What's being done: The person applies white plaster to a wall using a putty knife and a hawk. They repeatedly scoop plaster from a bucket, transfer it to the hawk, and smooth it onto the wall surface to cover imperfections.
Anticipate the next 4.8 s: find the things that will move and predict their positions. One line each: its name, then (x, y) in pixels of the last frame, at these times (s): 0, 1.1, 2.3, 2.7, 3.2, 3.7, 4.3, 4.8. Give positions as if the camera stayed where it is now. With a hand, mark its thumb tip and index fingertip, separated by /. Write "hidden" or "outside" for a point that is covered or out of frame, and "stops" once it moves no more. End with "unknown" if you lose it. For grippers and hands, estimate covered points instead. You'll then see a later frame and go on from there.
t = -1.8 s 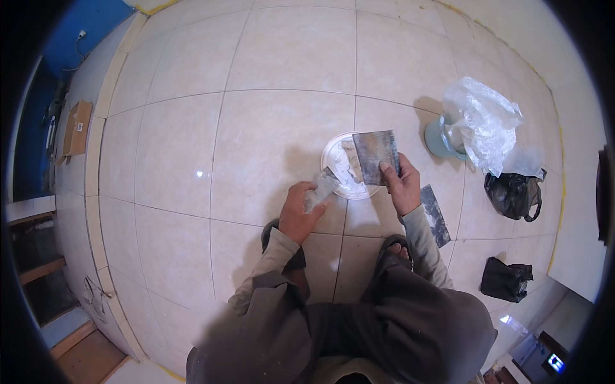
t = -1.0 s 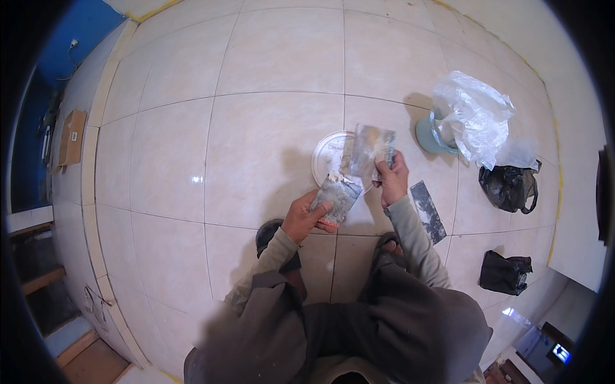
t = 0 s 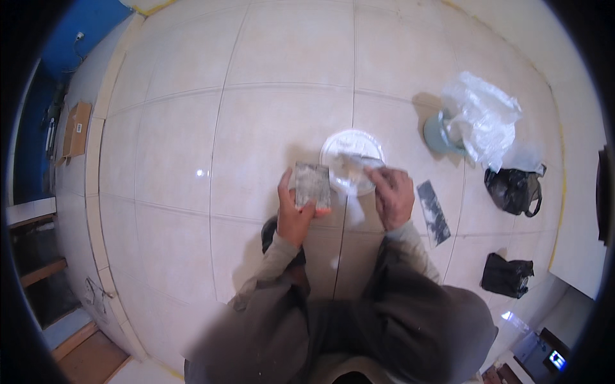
small putty scraper with red grip: (312, 186) (402, 171) (375, 174) (372, 183) (367, 185) (368, 179) (361, 151) (357, 61)
wide stained metal scraper blade: (361, 163) (289, 164) (314, 150) (308, 154) (303, 156) (301, 153) (288, 121) (272, 29)
round white lid with plaster: (353, 160) (353, 160) (353, 160) (350, 167) (348, 168) (339, 166) (318, 130) (295, 20)
left hand: (314, 197)/(305, 177) (281, 186)/(287, 179) (300, 163)/(308, 160) (295, 168)/(303, 162) (290, 171)/(298, 163) (290, 170)/(296, 164) (276, 138)/(283, 133) (252, 44)/(269, 41)
right hand: (378, 190)/(369, 173) (410, 178)/(408, 174) (392, 172)/(385, 167) (388, 176)/(381, 174) (383, 178)/(376, 174) (384, 173)/(378, 170) (376, 141)/(369, 141) (371, 46)/(363, 50)

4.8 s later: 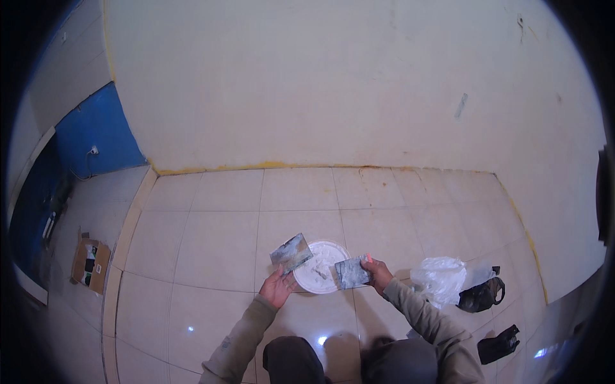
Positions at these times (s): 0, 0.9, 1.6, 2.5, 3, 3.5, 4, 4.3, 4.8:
small putty scraper with red grip: (353, 273) (333, 241) (398, 108) (383, 36) (383, 34) (382, 29) (383, 14) (390, 0) (387, 2)
wide stained metal scraper blade: (291, 253) (293, 226) (282, 104) (237, 165) (204, 181) stops
round white lid with plaster: (321, 267) (314, 234) (328, 217) stops
left hand: (280, 267)/(289, 261) (285, 233)/(288, 234) (273, 110)/(277, 116) (234, 173)/(231, 171) (205, 195)/(206, 190) (207, 198)/(208, 193) (211, 191)/(213, 186) stops
right hand: (361, 261)/(355, 262) (339, 236)/(336, 236) (397, 111)/(398, 105) (383, 41)/(381, 28) (383, 42)/(382, 29) (383, 37)/(382, 22) (384, 23)/(382, 9) (386, 7)/outside (383, 8)/outside

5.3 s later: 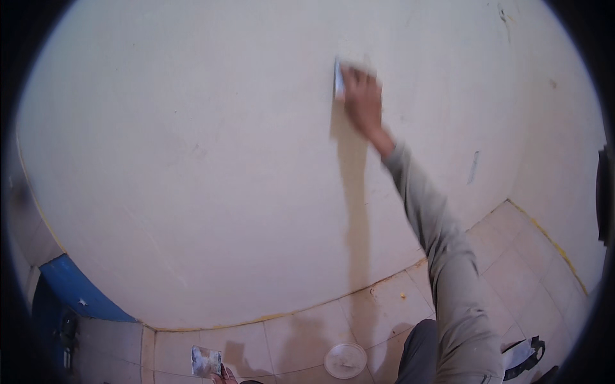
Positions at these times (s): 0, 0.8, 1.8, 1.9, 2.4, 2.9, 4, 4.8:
small putty scraper with red grip: (346, 79) (351, 1) (403, 163) (360, 206) (354, 216) (361, 176) (375, 195) (421, 213)
wide stained metal scraper blade: (207, 362) (217, 349) (206, 360) (213, 350) (217, 355) (211, 363) (219, 360) (225, 333)
left hand: (215, 376)/(219, 367) (225, 362)/(227, 353) (217, 376)/(216, 365) (217, 368)/(217, 357) (219, 372)/(218, 360) (218, 380)/(218, 368) (223, 376)/(224, 367) (221, 345)/(223, 339)
right hand: (344, 90)/(343, 65) (360, 13)/outside (397, 173)/(406, 159) (362, 213)/(372, 196) (352, 222)/(353, 206) (349, 201)/(356, 177) (373, 205)/(383, 186) (411, 221)/(422, 211)

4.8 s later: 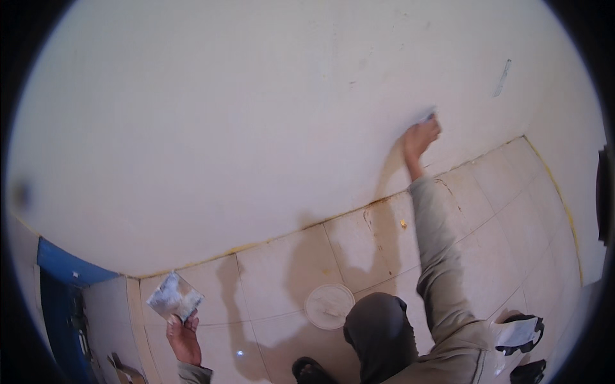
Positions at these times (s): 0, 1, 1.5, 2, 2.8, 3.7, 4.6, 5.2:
small putty scraper with red grip: (426, 117) (357, 152) (356, 265) (340, 309) (338, 292) (330, 300) hidden hidden
wide stained metal scraper blade: (175, 297) (188, 293) (250, 304) (300, 314) (303, 314) (278, 306) (286, 325) (283, 320)
left hand: (171, 316)/(176, 303) (183, 314)/(187, 303) (241, 317)/(244, 312) (292, 324)/(296, 318) (290, 318)/(288, 314) (269, 315)/(263, 310) (267, 333)/(264, 327) (268, 327)/(262, 326)
right hand: (413, 126)/(427, 115) (352, 168)/(364, 151) (362, 273)/(350, 266) (349, 323)/(340, 314) (338, 300)/(328, 296) (350, 308)/(331, 307) unknown

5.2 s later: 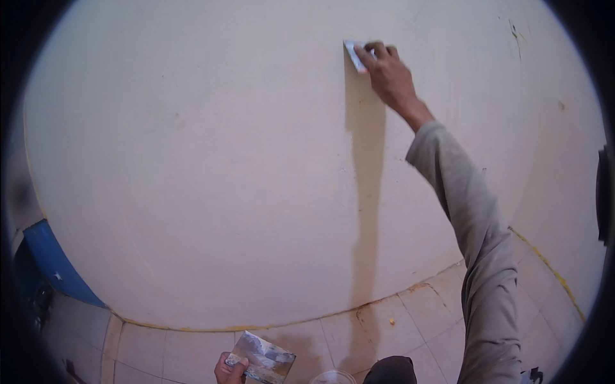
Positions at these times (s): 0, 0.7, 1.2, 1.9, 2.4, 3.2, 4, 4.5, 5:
small putty scraper with red grip: (358, 56) (353, 101) (351, 102) (357, 65) (365, 55) (335, 75) (347, 103) (349, 58) (366, 70)
right hand: (377, 63)/(361, 48) (361, 108)/(360, 87) (364, 107)/(354, 86) (367, 84)/(355, 59) (371, 65)/(369, 49) (348, 92)/(343, 68) (363, 111)/(348, 91) (366, 68)/(348, 53) (384, 85)/(360, 69)

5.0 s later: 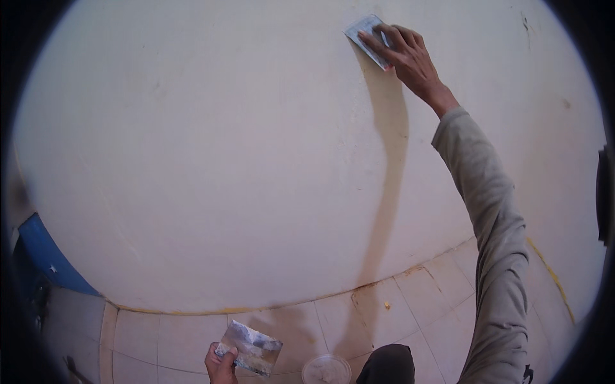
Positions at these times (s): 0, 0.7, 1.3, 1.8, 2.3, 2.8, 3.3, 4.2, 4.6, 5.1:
small putty scraper with red grip: (370, 40) (390, 47) (371, 54) (382, 72) (349, 138) (372, 76) (368, 122) (343, 180) (401, 131) (367, 132)
right hand: (389, 58)/(364, 38) (410, 50)/(385, 35) (391, 58)/(368, 44) (392, 92)/(384, 69) (365, 146)/(351, 122) (383, 95)/(373, 72) (379, 133)/(369, 111) (358, 182)/(349, 161) (402, 133)/(404, 131) (381, 144)/(370, 121)

